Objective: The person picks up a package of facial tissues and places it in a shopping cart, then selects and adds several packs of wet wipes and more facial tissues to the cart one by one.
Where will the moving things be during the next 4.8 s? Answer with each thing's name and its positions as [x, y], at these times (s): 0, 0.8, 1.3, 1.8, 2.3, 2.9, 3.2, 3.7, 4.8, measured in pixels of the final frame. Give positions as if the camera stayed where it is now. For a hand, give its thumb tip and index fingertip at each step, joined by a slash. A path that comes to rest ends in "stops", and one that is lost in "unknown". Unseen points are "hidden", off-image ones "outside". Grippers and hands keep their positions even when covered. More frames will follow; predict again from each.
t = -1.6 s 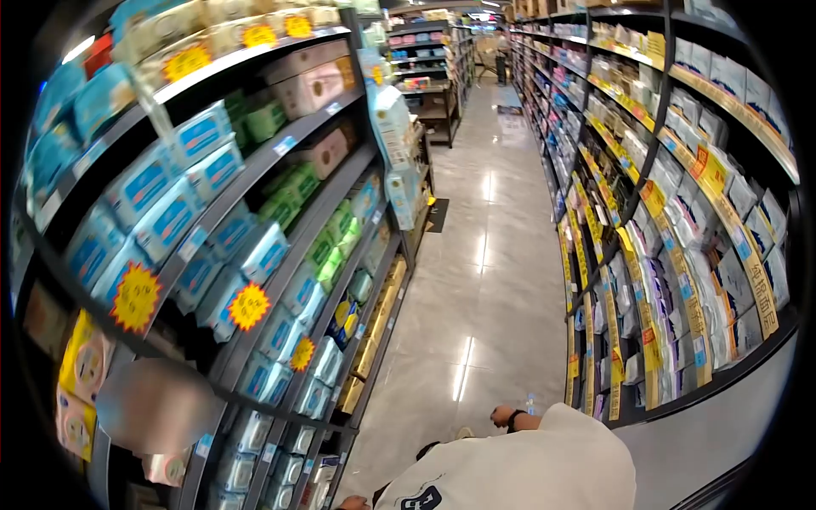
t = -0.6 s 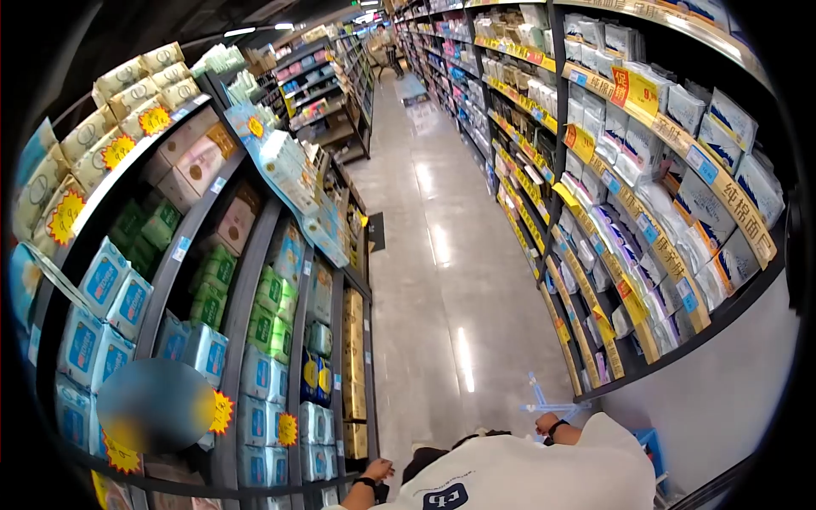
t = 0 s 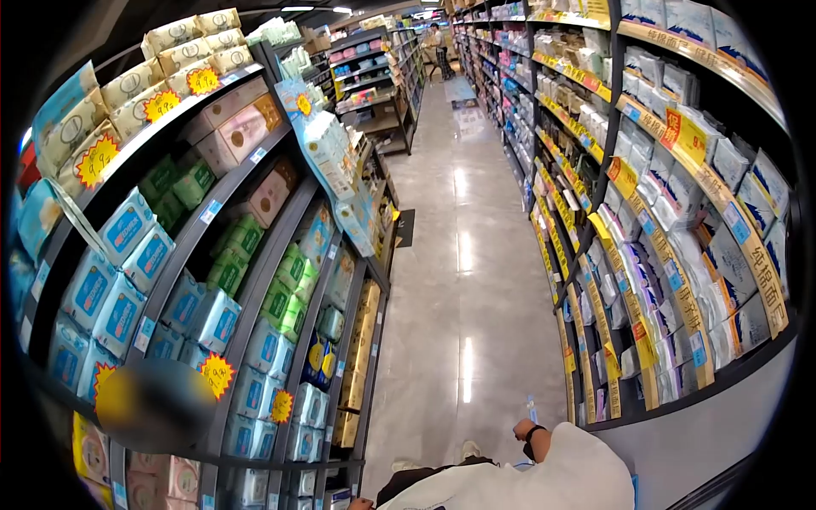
left hand: [374, 505]/[371, 505] outside outside outside outside outside outside outside unknown
right hand: [515, 431]/[519, 434] [437, 467]/[444, 470] [447, 492]/[449, 491] [386, 494]/[392, 494] outside outside/[161, 507] outside/[161, 507] outside outside

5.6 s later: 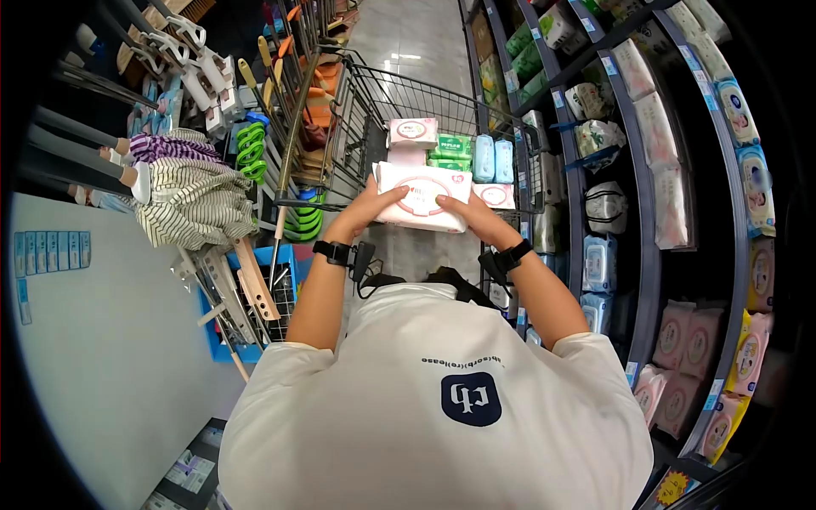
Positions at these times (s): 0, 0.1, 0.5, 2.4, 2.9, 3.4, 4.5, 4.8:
pink wet wipes pack: [422, 198] [421, 193] [416, 175] [431, 158] hidden hidden hidden hidden
left hand: [405, 185]/[394, 167] [403, 181]/[392, 164] [401, 162]/[388, 152] [393, 194]/[386, 197] unknown
right hand: [441, 194]/[436, 182] [438, 189]/[433, 179] [433, 168]/[428, 162] [501, 281]/[501, 282] unknown

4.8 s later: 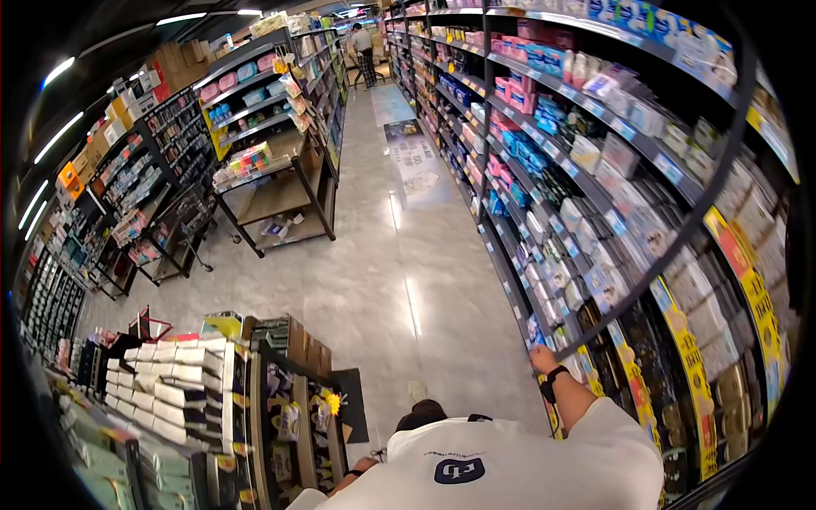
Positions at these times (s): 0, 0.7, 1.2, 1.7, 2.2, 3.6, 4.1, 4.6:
left hand: [379, 454]/[378, 456] [351, 313]/[352, 319] [375, 251]/[374, 257] [376, 218]/[376, 222] [374, 205]/[376, 209] [477, 266]/[478, 273] [485, 295]/[485, 292] [507, 329]/[507, 328]
right hand: [531, 347]/[529, 351] [489, 311]/[492, 312] [490, 237]/[492, 237] [470, 197]/[473, 197] [440, 160]/[443, 163] [405, 189]/[406, 191] [390, 229]/[390, 230] [328, 371]/[332, 371]

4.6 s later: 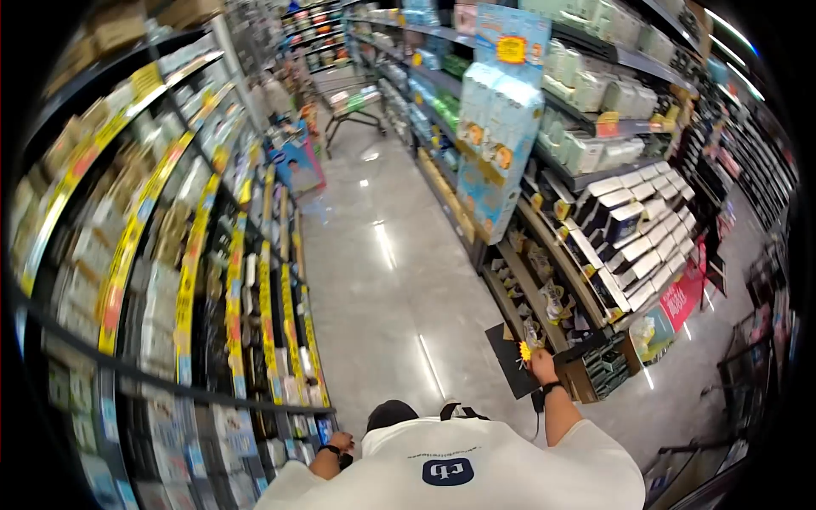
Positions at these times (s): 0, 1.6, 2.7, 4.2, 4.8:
left hand: [353, 437]/[353, 439] [473, 406]/[476, 404] [478, 399]/[483, 399] stops
right hand: [530, 353]/[527, 356] outside outside stops

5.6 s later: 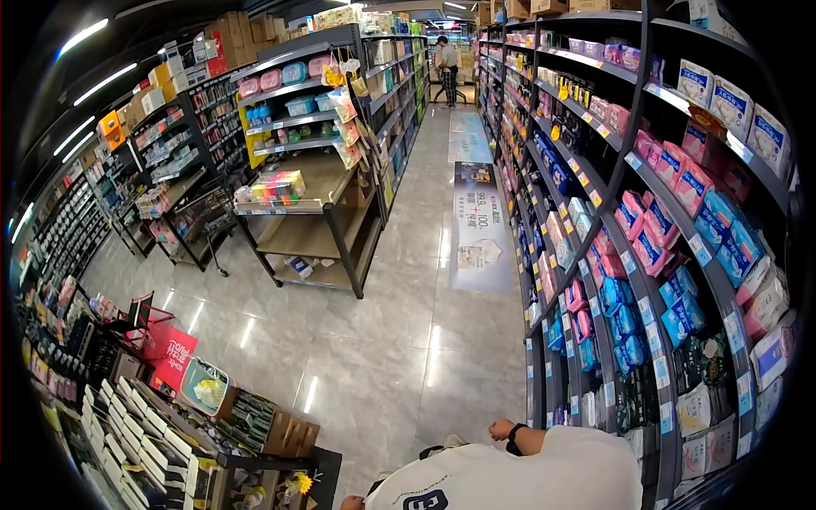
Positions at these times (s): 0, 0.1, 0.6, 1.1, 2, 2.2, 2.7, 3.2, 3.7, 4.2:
right hand: [488, 430]/[489, 435] [489, 429]/[490, 433] [490, 430]/[492, 433] [485, 434]/[486, 438] [480, 440]/[481, 444] [481, 443]/[482, 447] [483, 444]/[486, 448] [486, 434]/[486, 437] [498, 425]/[500, 429] [489, 413]/[491, 415]

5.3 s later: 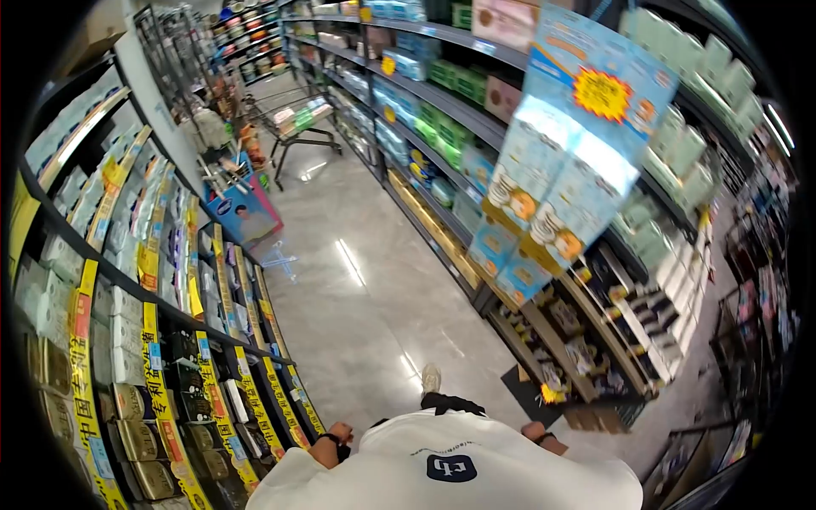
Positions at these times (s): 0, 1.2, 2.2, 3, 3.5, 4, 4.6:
left hand: [353, 427]/[350, 433] [279, 292]/[281, 297] [266, 171]/[268, 175] [303, 108]/[304, 110] [340, 63]/[343, 59] [359, 46]/[364, 43] [353, 46]/[356, 38]
right hand: [521, 435]/[523, 433] [385, 251]/[389, 252] [361, 170]/[363, 173] [338, 156]/[341, 159] [348, 59]/[356, 53] [356, 49]/[362, 43] [353, 43]/[366, 37]

